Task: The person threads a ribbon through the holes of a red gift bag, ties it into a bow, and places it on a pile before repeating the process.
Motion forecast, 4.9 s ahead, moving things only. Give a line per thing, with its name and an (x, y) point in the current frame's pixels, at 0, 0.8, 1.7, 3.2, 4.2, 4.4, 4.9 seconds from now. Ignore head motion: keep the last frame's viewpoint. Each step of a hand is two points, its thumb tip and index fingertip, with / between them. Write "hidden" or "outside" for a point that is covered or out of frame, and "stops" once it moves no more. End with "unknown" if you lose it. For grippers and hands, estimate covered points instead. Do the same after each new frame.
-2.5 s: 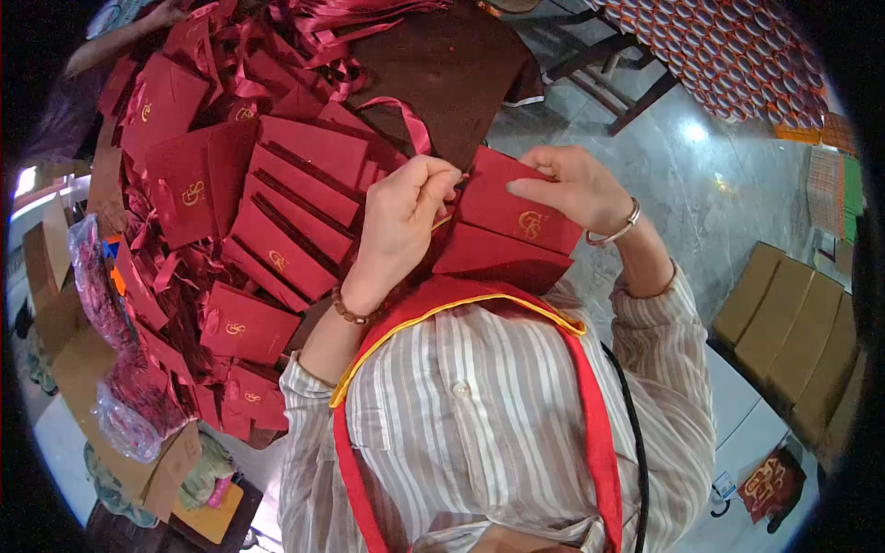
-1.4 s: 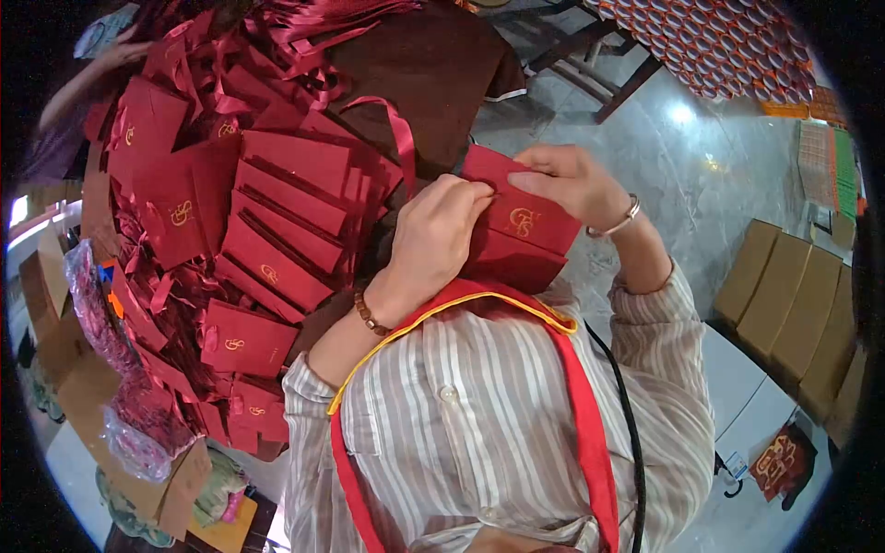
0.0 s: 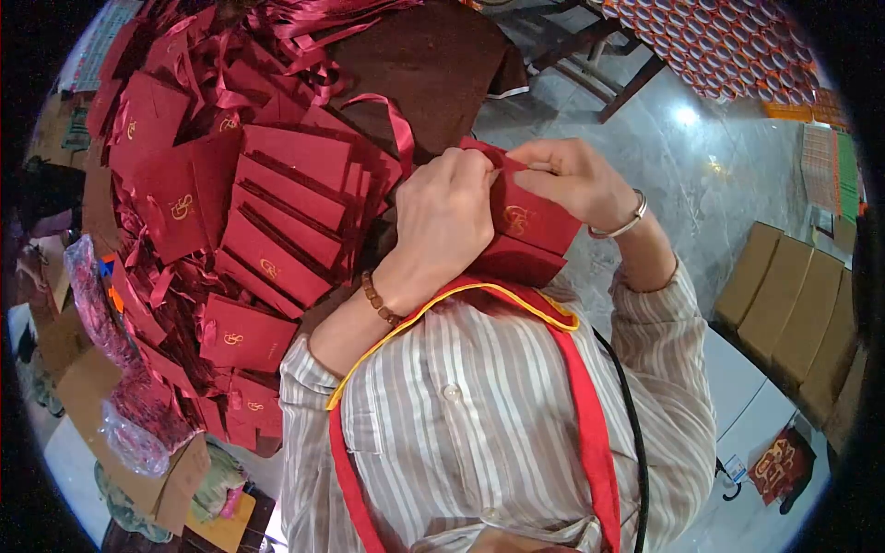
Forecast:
red paper gift bag with gold logo: (523, 221) (507, 227) (511, 234) (462, 236) (490, 220) (505, 217) (503, 223)
red satin ribbon: (402, 134) (400, 134) (413, 138) (444, 219) (459, 173) (478, 173) (492, 139)
left hand: (486, 176)/(480, 172) (486, 191)/(483, 179) (484, 195)/(484, 186) (473, 197)/(460, 206) (452, 162)/(453, 124) (431, 229)/(483, 181) (484, 177)/(481, 163)
right hand: (517, 184)/(497, 177) (517, 180)/(504, 161) (513, 179)/(502, 167) (483, 219)/(495, 212) (506, 188)/(502, 173) (523, 179)/(516, 165) (524, 200)/(519, 166)

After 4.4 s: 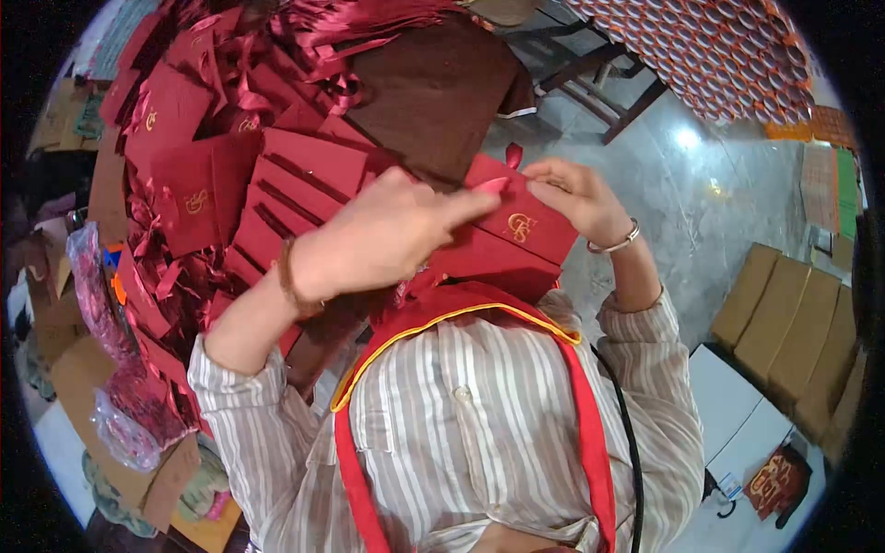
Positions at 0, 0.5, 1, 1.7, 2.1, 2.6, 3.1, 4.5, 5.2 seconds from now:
red paper gift bag with gold logo: (512, 231) (510, 235) (504, 230) (502, 228) (494, 229) (477, 228) (493, 233) (504, 236) (509, 238)
red satin ribbon: (489, 187) (503, 156) (483, 172) (399, 194) (406, 168) (416, 217) (446, 186) (446, 190) (435, 189)
left hand: (443, 237)/(493, 195) (494, 191)/(491, 178) (441, 190)/(482, 138) (337, 189)/(339, 171) (333, 149)/(323, 82) (379, 158)/(399, 146) (483, 212)/(491, 200) (505, 211)/(507, 200) (505, 206)/(509, 198)
right hand: (530, 195)/(523, 182) (531, 215)/(527, 183) (548, 210)/(551, 199) (546, 204)/(550, 196) (544, 200)/(539, 196) (517, 198)/(512, 194) (525, 201)/(516, 198) (533, 206)/(519, 200) (530, 219)/(524, 202)

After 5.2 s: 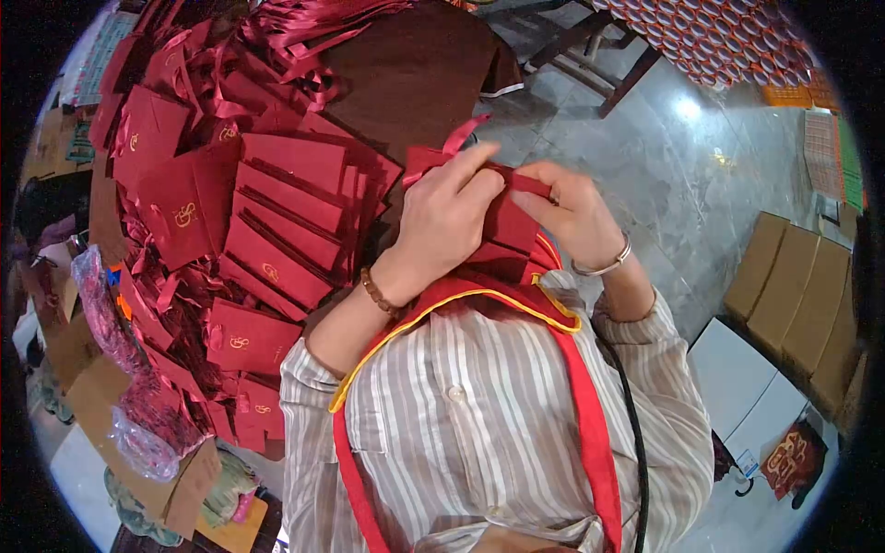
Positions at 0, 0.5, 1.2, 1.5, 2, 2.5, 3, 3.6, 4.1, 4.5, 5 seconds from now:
red paper gift bag with gold logo: (498, 221) (501, 224) (505, 225) (517, 225) (506, 225) (488, 233) (446, 236) (429, 247) (438, 212) (453, 206) (474, 215)
red satin ribbon: (415, 177) (420, 177) (412, 191) (420, 185) (411, 189) (450, 131) (411, 254) (439, 266) (452, 197) (455, 173) (474, 189)
left hand: (490, 187)/(493, 179) (496, 193)/(498, 185) (485, 208)/(497, 193) (499, 209)/(509, 192) (487, 217)/(494, 194) (491, 206)/(477, 191) (474, 195)/(458, 195) (464, 97)/(451, 107) (395, 62)/(414, 44) (414, 183)/(422, 140) (434, 172)/(445, 147)
right hand: (518, 200)/(511, 181) (526, 203)/(522, 191) (522, 207)/(511, 194) (536, 202)/(536, 204) (520, 214)/(516, 211) (517, 222)/(510, 204) (497, 218)/(493, 203) (487, 243)/(480, 232) (506, 203)/(498, 190) (510, 178)/(502, 173) (523, 162)/(519, 165)

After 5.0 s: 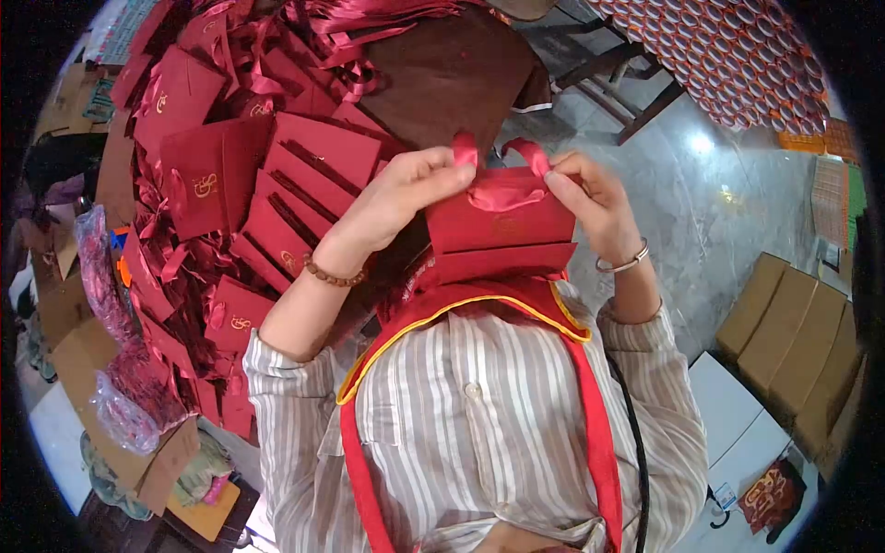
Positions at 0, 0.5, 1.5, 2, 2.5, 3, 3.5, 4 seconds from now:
red paper gift bag with gold logo: (501, 224) (502, 228) (549, 227) (528, 233) (527, 231) (523, 208) (506, 192) (514, 185)
red satin ribbon: (503, 199) (508, 195) (596, 159) (569, 163) (519, 145) (506, 127) (511, 113) (515, 110)
red satin ribbon: hidden hidden hidden hidden hidden (371, 37) outside outside
left hand: (469, 178)/(480, 155) (460, 146)/(457, 168) (498, 160)/(504, 138) (493, 171)/(500, 167) (511, 160)/(508, 150) (342, 67)/(348, 54) outside unknown
right hand: (552, 180)/(547, 182) (557, 199)/(554, 201) (548, 198)/(508, 182) (608, 155)/(605, 145) (531, 184)/(537, 180) (525, 166)/(533, 169) (519, 147)/(521, 147) (535, 144)/(527, 150)

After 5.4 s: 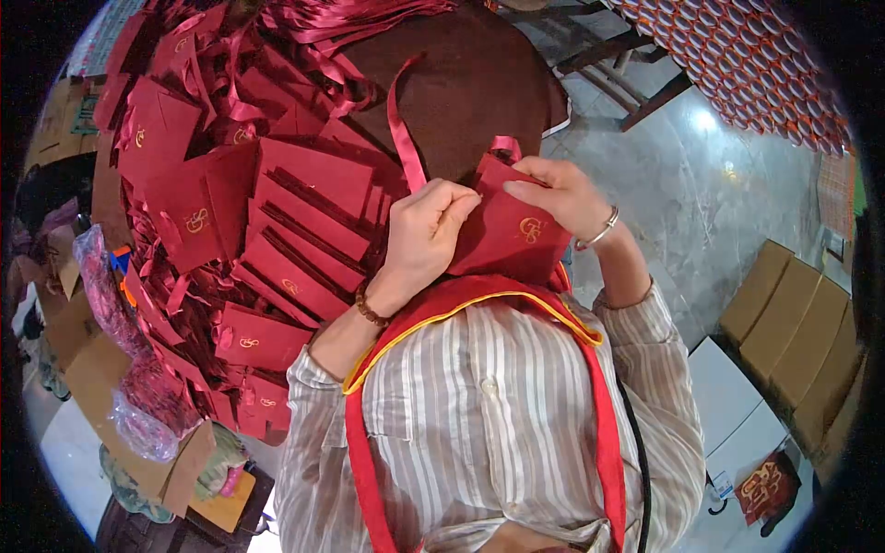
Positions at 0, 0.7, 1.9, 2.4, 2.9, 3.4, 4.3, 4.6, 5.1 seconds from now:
red paper gift bag with gold logo: (512, 227) (512, 231) (520, 239) (523, 238) (527, 242) (523, 239) (532, 252) (527, 247) (495, 257)
red satin ribbon: (505, 145) (505, 151) (500, 153) (504, 154) (515, 155) (518, 155) (522, 158) (519, 156) (510, 166)
red satin ribbon: (404, 141) (413, 145) (414, 152) (414, 152) (417, 153) (415, 152) (417, 155) (422, 157) (474, 231)
left hand: (469, 197)/(470, 198) (475, 201)/(479, 194) (494, 203)/(490, 201) (492, 208)/(494, 205) (498, 207)/(503, 203) (490, 215)/(505, 202) (512, 224)/(512, 221) (503, 221)/(514, 206) (491, 171)/(480, 167)
right hand: (509, 189)/(502, 189) (517, 202)/(504, 195) (521, 207)/(505, 192) (521, 203)/(507, 193) (529, 205)/(524, 189) (530, 205)/(521, 196) (540, 217)/(531, 194) (539, 209)/(530, 184) (520, 223)/(528, 197)

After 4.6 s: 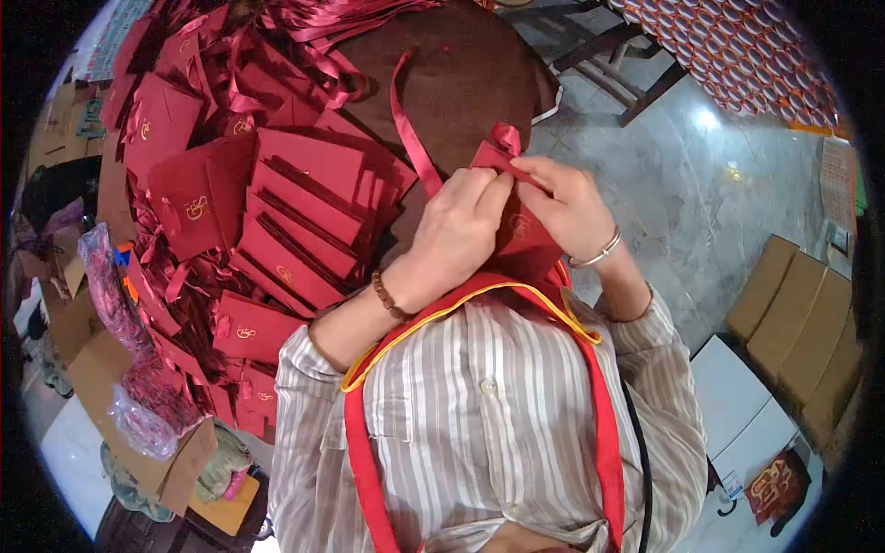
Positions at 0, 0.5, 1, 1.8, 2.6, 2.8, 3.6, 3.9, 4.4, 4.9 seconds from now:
red paper gift bag with gold logo: (517, 225) (484, 235) (474, 240) (488, 233) (506, 228) (508, 226) (502, 235) stops
red satin ribbon: (506, 137) (495, 144) (571, 182) hidden (510, 149) (511, 149) (554, 177) (551, 179) stops
red satin ribbon: (409, 138) (462, 210) (444, 216) (467, 197) (459, 192) (471, 204) (479, 189) (481, 184) (469, 185) (499, 141)
left hand: (492, 199)/(501, 183) (476, 149)/(467, 147) (489, 191)/(466, 182) (491, 134)/(491, 113) (460, 210)/(470, 138) (427, 273)/(478, 217) (527, 168)/(509, 156) (529, 181)/(529, 168) (514, 174)/(516, 149) (537, 79)/(546, 48)
right hand: (527, 188)/(519, 164) (507, 200)/(515, 174) (500, 215)/(512, 195) (513, 195)/(529, 170) (555, 210)/(567, 207) (557, 210)/(557, 205) (549, 212)/(550, 203) stops

